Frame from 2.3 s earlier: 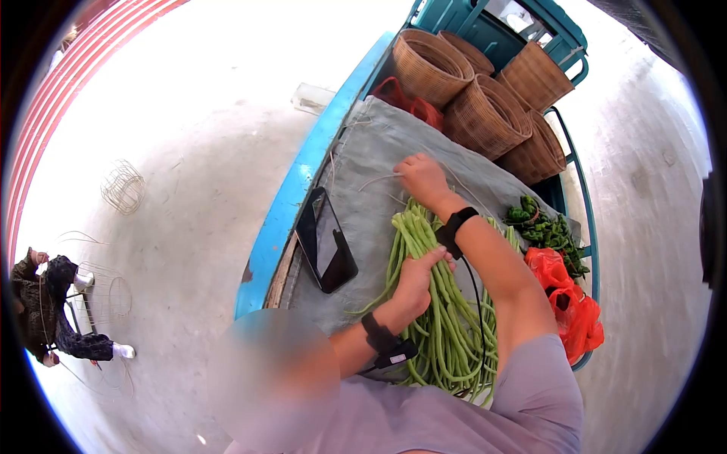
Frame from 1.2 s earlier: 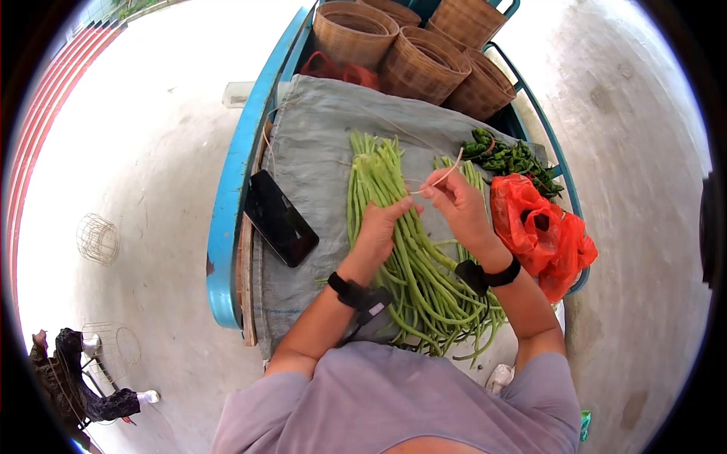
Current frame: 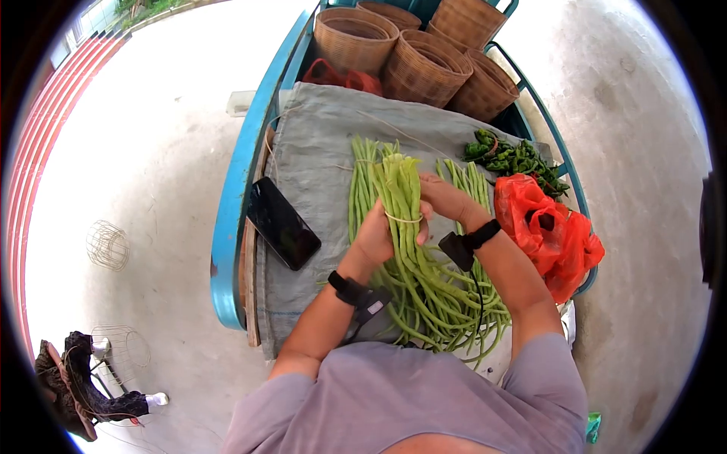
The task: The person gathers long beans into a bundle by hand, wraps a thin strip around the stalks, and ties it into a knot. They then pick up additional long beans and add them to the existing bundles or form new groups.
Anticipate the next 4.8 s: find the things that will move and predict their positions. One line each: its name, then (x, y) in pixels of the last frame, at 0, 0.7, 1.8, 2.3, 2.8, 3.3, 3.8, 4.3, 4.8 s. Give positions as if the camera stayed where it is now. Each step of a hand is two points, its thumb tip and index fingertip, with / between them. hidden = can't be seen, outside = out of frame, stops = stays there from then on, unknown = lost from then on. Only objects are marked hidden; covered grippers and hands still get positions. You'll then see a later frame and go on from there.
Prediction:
large bundle of long beans: (409, 245) (409, 243) (411, 249) (410, 249) (410, 248) (411, 246) (406, 243) (418, 236) (443, 228)
thin pale tying strip: (403, 220) (399, 220) (403, 222) (404, 224) (404, 219) (402, 212) (394, 209) (401, 196) (433, 154)
left hand: (393, 187)/(423, 211) (391, 189)/(413, 196) (409, 201)/(420, 207) (401, 194)/(416, 205) (401, 193)/(416, 204) (389, 188)/(393, 181) (376, 183)/(380, 178) (377, 178)/(389, 174) (409, 193)/(406, 185)
right hand: (405, 180)/(392, 185) (410, 183)/(415, 175) (426, 194)/(420, 196) (418, 205)/(417, 207) (421, 200)/(419, 212) (426, 216)/(435, 231) (419, 219)/(422, 233) (411, 255)/(426, 220) (428, 197)/(443, 177)

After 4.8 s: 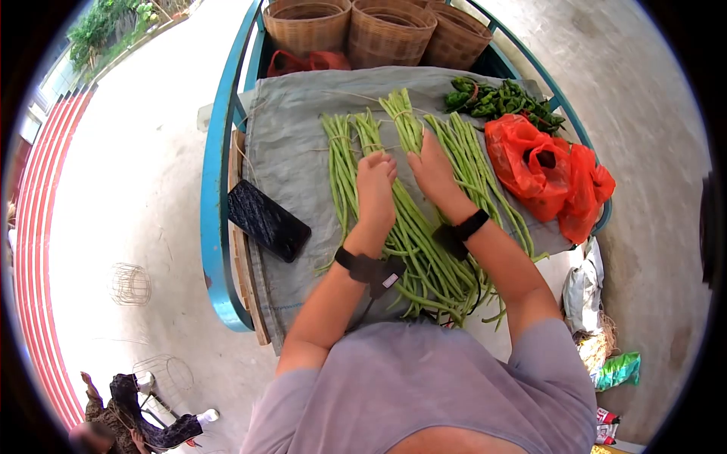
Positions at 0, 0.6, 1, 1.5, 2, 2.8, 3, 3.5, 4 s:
large bundle of long beans: (427, 187) (428, 202) stops
thin pale tying strip: (403, 113) (393, 133) (393, 133) (393, 133) (393, 133) (393, 133) (393, 133) (393, 133) hidden
small handful of long beans: (466, 178) (466, 178) (466, 178) (466, 178) (466, 178) (460, 167) (462, 162) (450, 168) (443, 170)
left hand: (384, 159)/(381, 151) (447, 200)/(444, 173) (447, 210)/(442, 181) (450, 216)/(446, 198) (436, 179)/(436, 171) (422, 171)/(419, 167) (419, 162)/(414, 159) (413, 139)/(420, 135) (412, 139)/(425, 145)
right hand: (409, 158)/(420, 133) (461, 182)/(461, 166) (485, 212)/(484, 198) (471, 171)/(473, 168) (452, 180)/(459, 171) (450, 179)/(456, 174) (461, 180)/(466, 180) (453, 183)/(449, 178) (445, 180)/(445, 174)

